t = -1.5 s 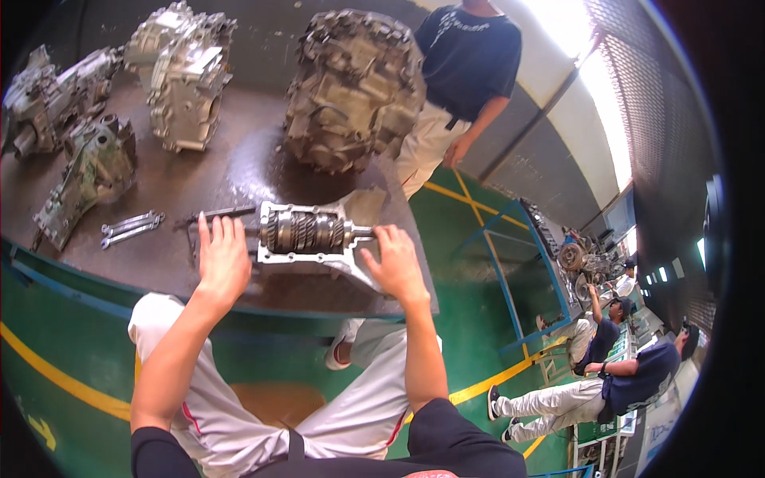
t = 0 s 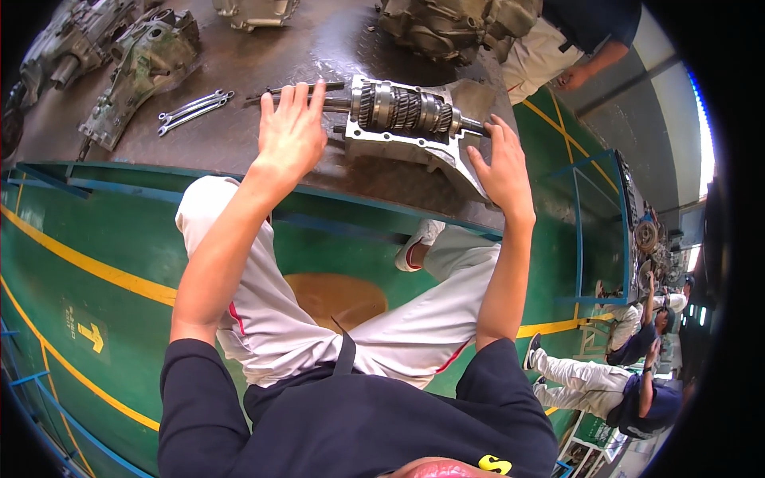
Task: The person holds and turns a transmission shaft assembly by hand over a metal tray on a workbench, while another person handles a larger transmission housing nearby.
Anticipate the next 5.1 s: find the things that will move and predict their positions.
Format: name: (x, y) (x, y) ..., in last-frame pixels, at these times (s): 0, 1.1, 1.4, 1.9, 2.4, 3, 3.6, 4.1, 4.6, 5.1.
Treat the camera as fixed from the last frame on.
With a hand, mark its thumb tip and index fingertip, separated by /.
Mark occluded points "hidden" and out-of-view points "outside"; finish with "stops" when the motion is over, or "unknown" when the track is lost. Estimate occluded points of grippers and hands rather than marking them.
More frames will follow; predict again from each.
left hand: (318, 128)/(313, 88) (316, 127)/(304, 97) (318, 117)/(305, 102) (312, 122)/(304, 92) (315, 126)/(305, 89) (318, 129)/(306, 90) (318, 127)/(309, 89) (318, 124)/(311, 86) (316, 126)/(307, 86) (316, 123)/(305, 92)

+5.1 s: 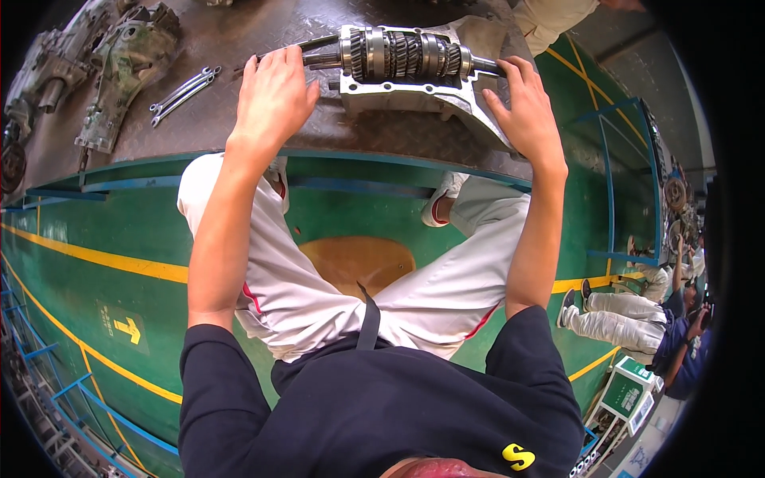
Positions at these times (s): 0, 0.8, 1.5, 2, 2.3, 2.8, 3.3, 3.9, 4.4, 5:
right hand: (491, 89)/(505, 61) (490, 90)/(503, 62) (476, 95)/(491, 67) (476, 86)/(489, 65) (479, 92)/(490, 72) (482, 90)/(496, 61) (483, 94)/(498, 64) stops

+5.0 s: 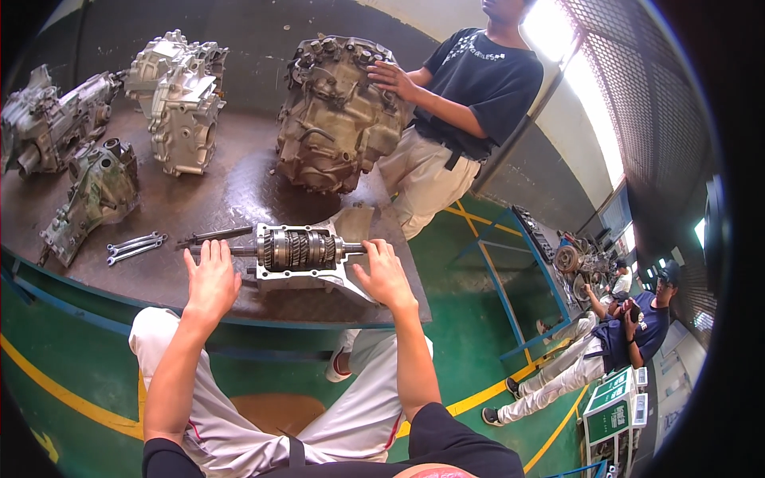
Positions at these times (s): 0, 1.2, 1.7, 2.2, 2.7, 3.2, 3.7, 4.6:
left hand: (235, 275)/(221, 241) (233, 273)/(222, 241) (230, 267)/(223, 238) (220, 267)/(221, 239) (230, 273)/(220, 238) stops

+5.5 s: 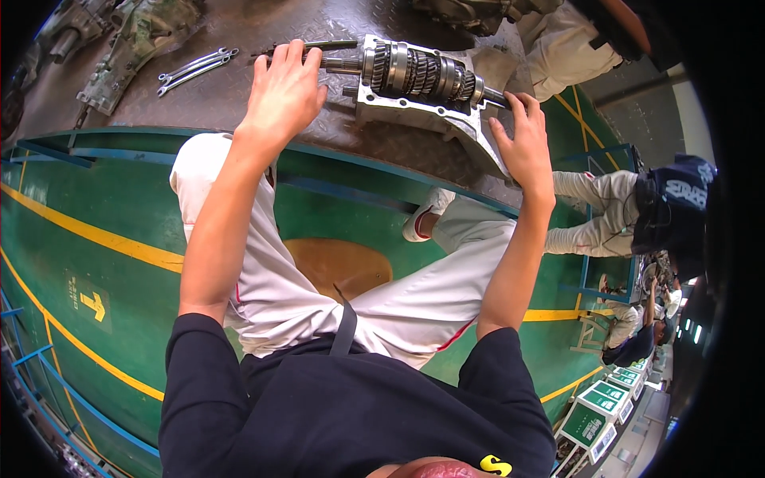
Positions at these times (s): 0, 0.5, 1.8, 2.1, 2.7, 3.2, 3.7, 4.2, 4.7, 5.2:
steel transmission gear shaft assembly: (422, 73) (421, 73) (411, 78) (409, 70) (410, 70) (410, 67) (414, 68) (416, 74) (418, 90) (418, 88)
open aluminium transmission half casing: (435, 96) (435, 96) (435, 96) (435, 96) (435, 96) (435, 96) (438, 94) (441, 101) (443, 110) (442, 108)
left hand: (314, 88)/(313, 49) (318, 93)/(313, 51) (306, 106)/(313, 59) (316, 97)/(316, 54) (317, 101)/(314, 55) (328, 72)/(322, 38) (329, 65)/(318, 54) (322, 69)/(319, 51) (319, 79)/(318, 63) (324, 75)/(319, 61)
right hand: (497, 121)/(510, 94) (496, 119)/(510, 94) (480, 117)/(490, 99) (479, 106)/(492, 89) (482, 106)/(490, 94) (480, 110)/(495, 89) (487, 108)/(495, 87) (493, 120)/(503, 98) (491, 138)/(510, 114) (488, 137)/(508, 112)

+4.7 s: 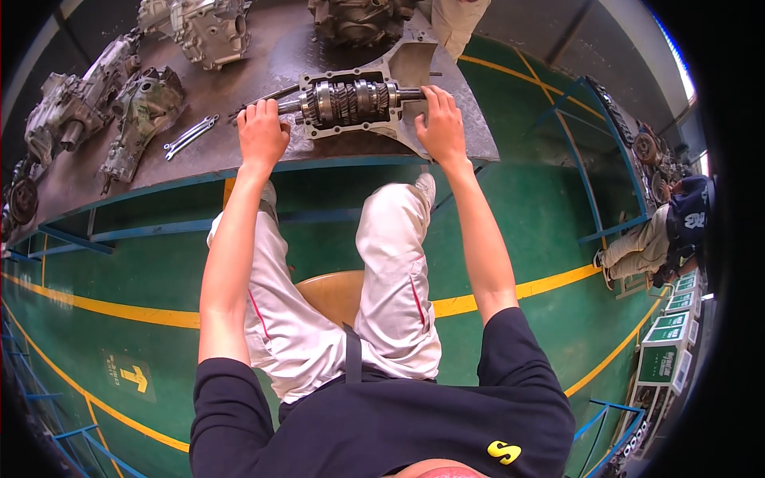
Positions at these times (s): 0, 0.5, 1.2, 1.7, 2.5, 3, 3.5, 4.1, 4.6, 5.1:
steel transmission gear shaft assembly: (349, 102) (349, 101) (352, 108) (353, 105) (353, 101) (348, 94) (349, 98) (355, 109) (356, 118) (357, 104)
left hand: (279, 121)/(274, 109) (282, 117)/(275, 108) (281, 122)/(274, 121) (278, 117)/(274, 117) (284, 110)/(278, 109) (288, 115)/(281, 106) (288, 115)/(280, 111) (282, 118)/(277, 119) (281, 127)/(277, 127) (284, 112)/(281, 115)
right hand: (423, 114)/(426, 88) (419, 115)/(424, 87) (422, 115)/(428, 88) (423, 112)/(423, 84) (422, 104)/(418, 81) (411, 103)/(411, 82) (411, 108)/(412, 89) (420, 110)/(421, 96) (427, 113)/(428, 106) (427, 101)/(422, 89)

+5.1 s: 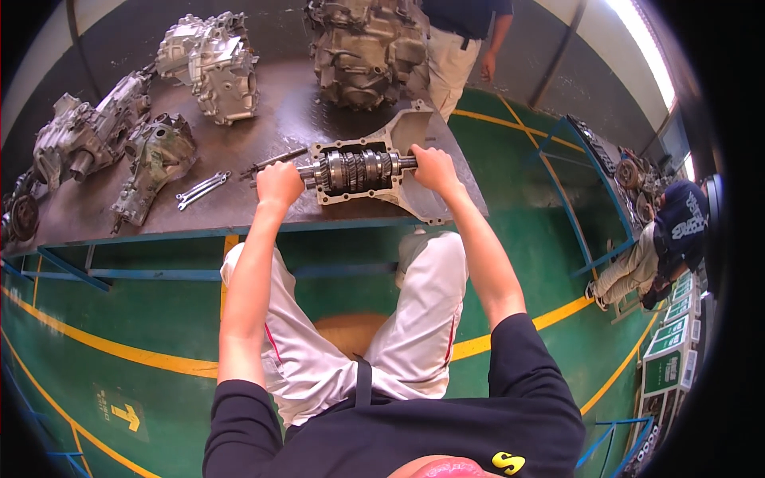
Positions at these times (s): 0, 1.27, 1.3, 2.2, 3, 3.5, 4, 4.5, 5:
steel transmission gear shaft assembly: (357, 170) (345, 160) (346, 160) (350, 163) (352, 168) (356, 174) stops
right hand: (419, 165)/(415, 153) (401, 169)/(400, 148) (402, 169)/(400, 149) (401, 169)/(405, 155) (409, 175)/(411, 158) (409, 177)/(415, 165) (410, 178)/(409, 167) (415, 177)/(411, 167) (411, 169)/(409, 163)

